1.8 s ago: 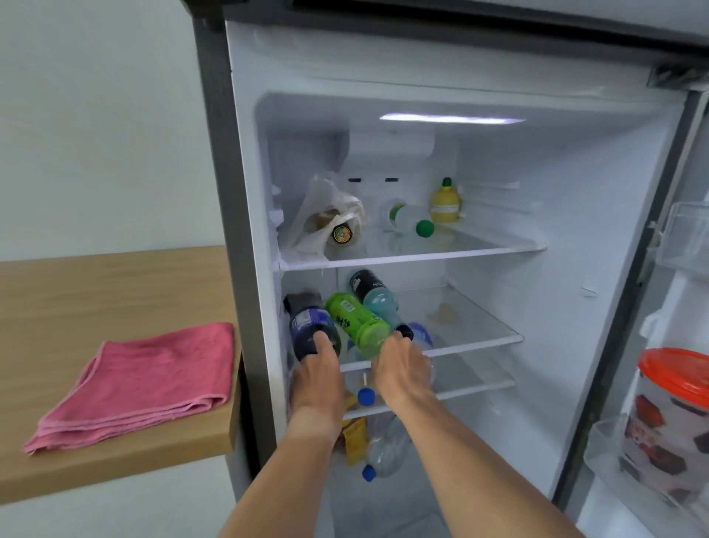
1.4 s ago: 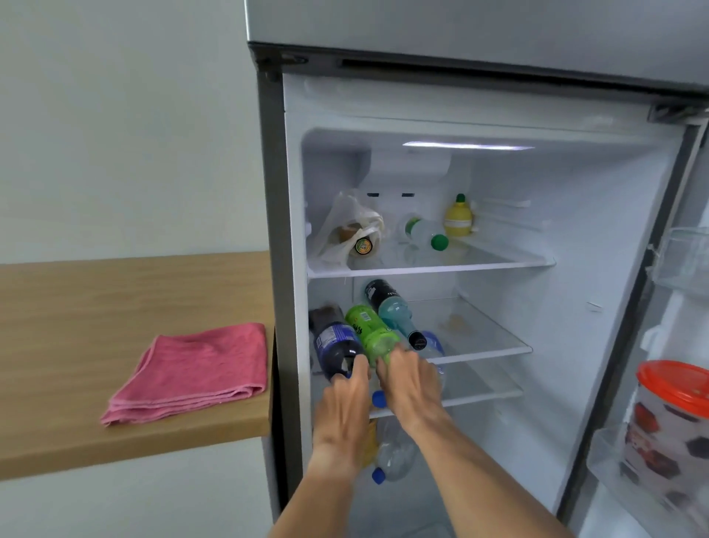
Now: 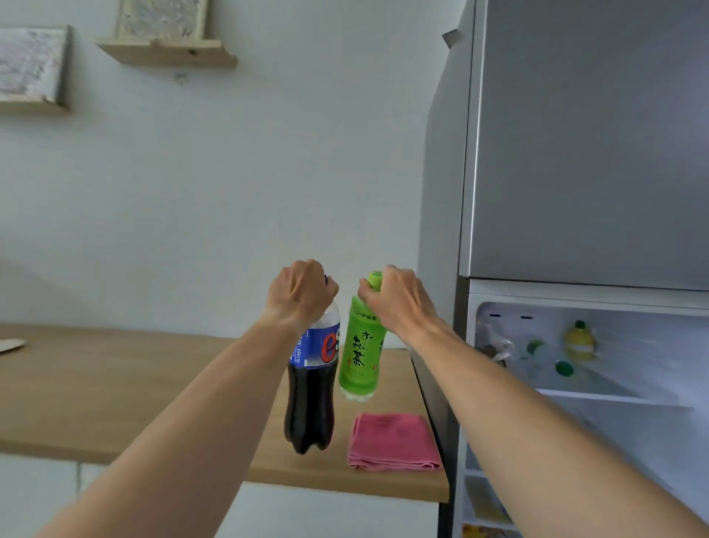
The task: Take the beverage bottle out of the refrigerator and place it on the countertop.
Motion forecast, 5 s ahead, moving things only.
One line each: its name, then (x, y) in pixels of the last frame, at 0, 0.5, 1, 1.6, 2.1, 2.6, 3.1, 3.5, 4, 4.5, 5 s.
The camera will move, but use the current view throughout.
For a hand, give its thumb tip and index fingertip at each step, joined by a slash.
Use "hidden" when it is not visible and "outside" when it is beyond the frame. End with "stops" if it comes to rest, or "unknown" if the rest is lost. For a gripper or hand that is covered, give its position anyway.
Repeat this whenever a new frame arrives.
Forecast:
cola bottle with blue label: (314, 372) (298, 360) (292, 355) stops
green tea bottle: (362, 344) (340, 365) stops
black-labelled bottle of blue syrup: (514, 416) (514, 416) (514, 416) (514, 416) (514, 416) (510, 418) (527, 441) (573, 472) (384, 424) (314, 380) (318, 379)
left hand: (321, 276)/(310, 293) (308, 281)/(295, 287) (314, 306)/(297, 280) (488, 461)/(459, 418) (511, 469)/(494, 445) (496, 471)/(478, 444) (521, 483)/(498, 458) (474, 489)/(447, 455) (308, 454)/(302, 440) (271, 436)/(256, 418) (284, 459)/(262, 468)
right hand: (363, 277)/(380, 293) (337, 314)/(348, 325) (336, 314)/(361, 295) (506, 466)/(531, 421) (535, 456)/(555, 444) (518, 443)/(530, 447) (530, 446)/(545, 445) (547, 389)/(571, 398) (385, 310)/(404, 320) (308, 296)/(326, 301) (343, 442)/(375, 416)

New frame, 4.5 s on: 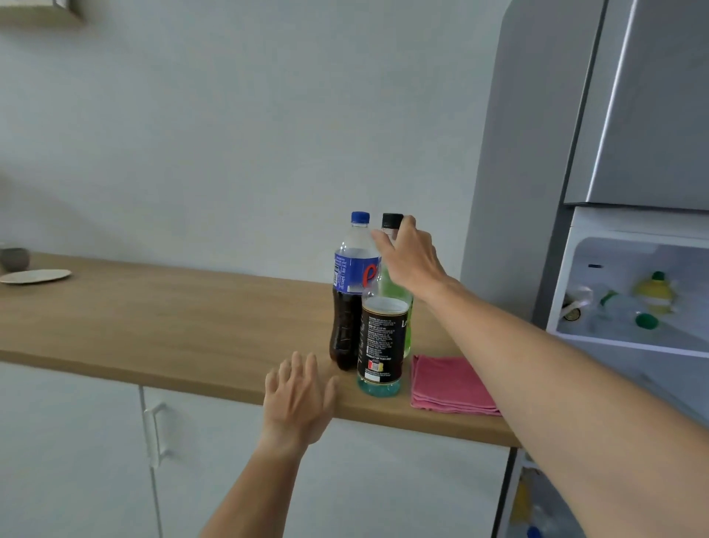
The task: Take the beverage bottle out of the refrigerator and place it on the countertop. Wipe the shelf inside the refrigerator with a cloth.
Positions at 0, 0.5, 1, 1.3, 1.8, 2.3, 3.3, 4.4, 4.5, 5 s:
pink cloth: (449, 385) (458, 382) (499, 419) (632, 495) (680, 408) (607, 405) (651, 414) (602, 405) (604, 405) (584, 396)
left hand: (333, 375)/(314, 356) (350, 398)/(323, 405) (429, 454)/(420, 457) (580, 502)/(571, 465) (608, 422)/(592, 401) (555, 389)/(543, 378) (553, 389)/(542, 382) (551, 387)/(537, 375) (546, 386)/(533, 379) (522, 387)/(498, 375)
right hand: (376, 227)/(393, 235) (408, 386)/(435, 361) (492, 431)/(490, 399) (634, 511)/(626, 470) (694, 416)/(675, 420) (579, 397)/(583, 385) (616, 409)/(627, 396) (575, 403)/(580, 390) (586, 404)/(591, 391) (560, 393)/(564, 379)

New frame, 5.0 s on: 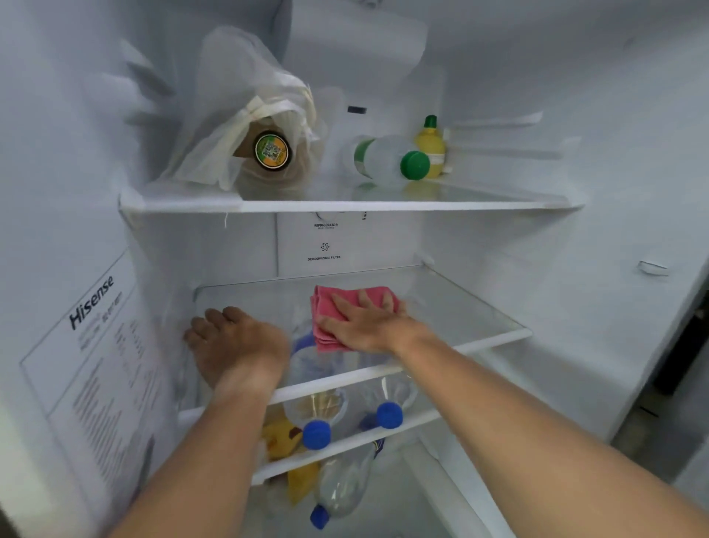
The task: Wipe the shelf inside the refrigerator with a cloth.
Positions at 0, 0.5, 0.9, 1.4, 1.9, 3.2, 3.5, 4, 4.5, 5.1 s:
pink cloth: (352, 313) (415, 279) (372, 325) (460, 310) (373, 286) (420, 279) (458, 309) (359, 357) (342, 326) (466, 309)
left hand: (257, 328)/(223, 316) (251, 324)/(223, 322) (253, 330)/(222, 322) (256, 325)/(224, 314) (255, 326)/(223, 318) (253, 326)/(228, 321) (257, 327)/(224, 318) (268, 348)/(235, 342) (259, 353)/(224, 330) (258, 363)/(233, 354)
right hand: (319, 319)/(332, 293) (389, 280)/(408, 266) (333, 333)/(345, 300) (430, 315)/(446, 295) (353, 289)/(351, 269) (397, 278)/(419, 267) (432, 313)/(448, 292) (351, 356)/(343, 326) (297, 337)/(306, 307) (430, 311)/(442, 291)

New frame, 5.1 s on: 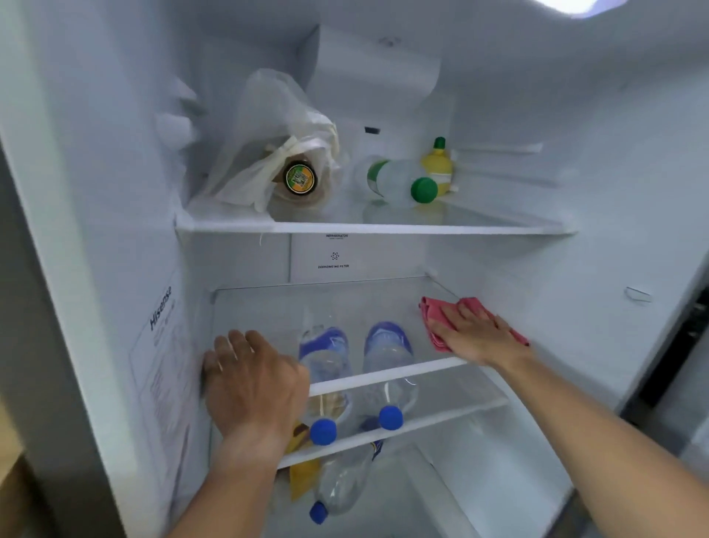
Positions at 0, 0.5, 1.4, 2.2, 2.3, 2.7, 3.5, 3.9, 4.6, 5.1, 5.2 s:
pink cloth: (465, 321) (295, 299) (390, 352) (337, 338) (350, 324) (393, 293) (442, 304) (354, 335) (370, 326) (466, 325) (439, 321)
left hand: (273, 362)/(249, 353) (270, 363)/(261, 367) (274, 364)/(260, 364) (270, 368)/(258, 375) (272, 369)/(258, 379) (274, 361)/(262, 358) (277, 359)/(266, 360) (273, 367)/(265, 374) (271, 360)/(265, 361) stops
right hand: (432, 321)/(443, 301) (270, 306)/(270, 288) (357, 352)/(359, 324) (308, 345)/(310, 318) (325, 332)/(325, 309) (362, 289)/(376, 280) (417, 302)/(432, 291) (322, 342)/(328, 316) (332, 329)/(341, 305) (431, 322)/(446, 304) (395, 319)/(414, 301)

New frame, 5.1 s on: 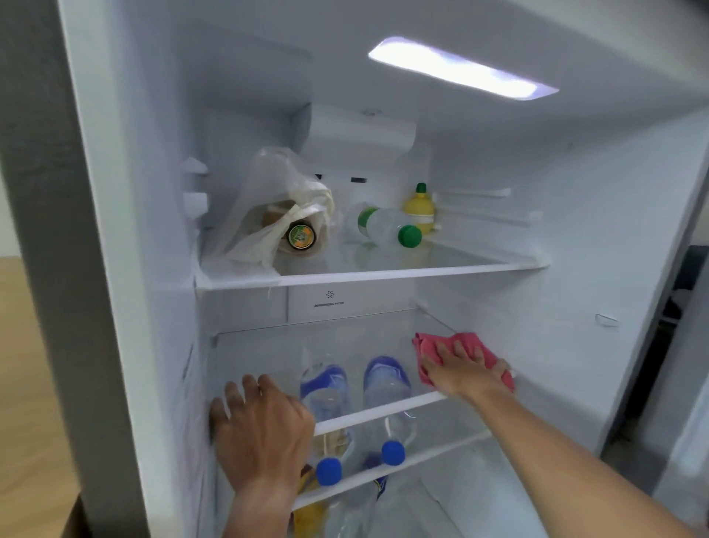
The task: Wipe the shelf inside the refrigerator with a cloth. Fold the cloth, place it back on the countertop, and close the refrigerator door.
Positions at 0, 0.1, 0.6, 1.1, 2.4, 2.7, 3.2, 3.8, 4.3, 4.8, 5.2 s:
pink cloth: (458, 357) (432, 354) (324, 335) (433, 341) (396, 385) (472, 365) (351, 427) outside outside hidden hidden
left hand: (277, 402)/(267, 403) (278, 401)/(268, 401) (278, 405)/(267, 394) (280, 399)/(269, 395) (276, 402)/(268, 403) (278, 402)/(267, 408) (274, 437)/(263, 410) outside outside outside unknown
right hand: (425, 356)/(438, 337) (391, 355)/(408, 336) (305, 343)/(305, 327) (403, 342)/(413, 326) (386, 386)/(374, 363) (465, 374)/(456, 352) (337, 418)/(314, 408) outside outside unknown

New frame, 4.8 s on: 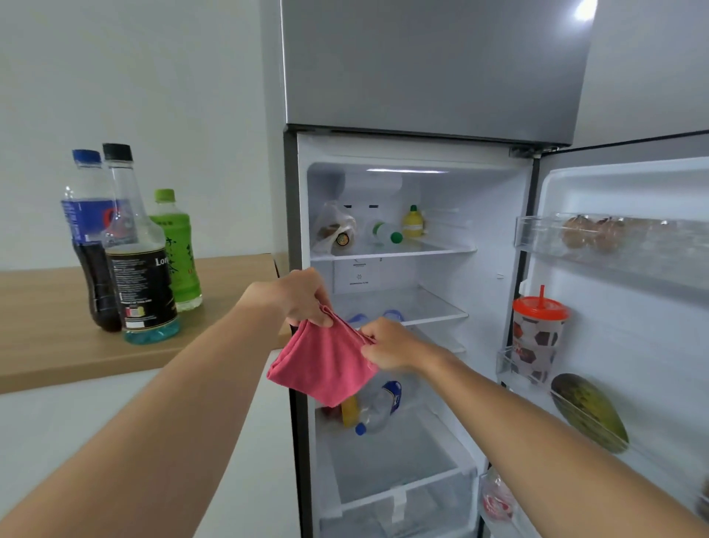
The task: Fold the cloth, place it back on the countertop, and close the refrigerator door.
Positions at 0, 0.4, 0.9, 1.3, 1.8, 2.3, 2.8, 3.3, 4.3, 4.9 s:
pink cloth: (325, 359) (298, 356) (236, 261) (234, 312) stops
lower refrigerator door: (620, 322) (620, 322) (620, 322) (620, 322) (620, 322) (620, 322) outside (637, 352) (442, 324) (441, 319)
left hand: (328, 325)/(329, 316) (277, 324)/(260, 320) (194, 247)/(198, 243) (188, 333)/(207, 328) (235, 373)/(209, 327) (375, 369)/(345, 320) (372, 382)/(345, 339) (318, 376)/(292, 333) (238, 347)/(222, 315) (238, 343)/(218, 340)
right hand: (377, 353)/(373, 357) (343, 327)/(343, 330) (277, 232)/(276, 241) (274, 321)/(266, 319) (317, 393)/(320, 348) (541, 426)/(574, 399) (532, 449)/(584, 418) (370, 394)/(401, 350) (309, 322)/(299, 246) (300, 315)/(304, 257)

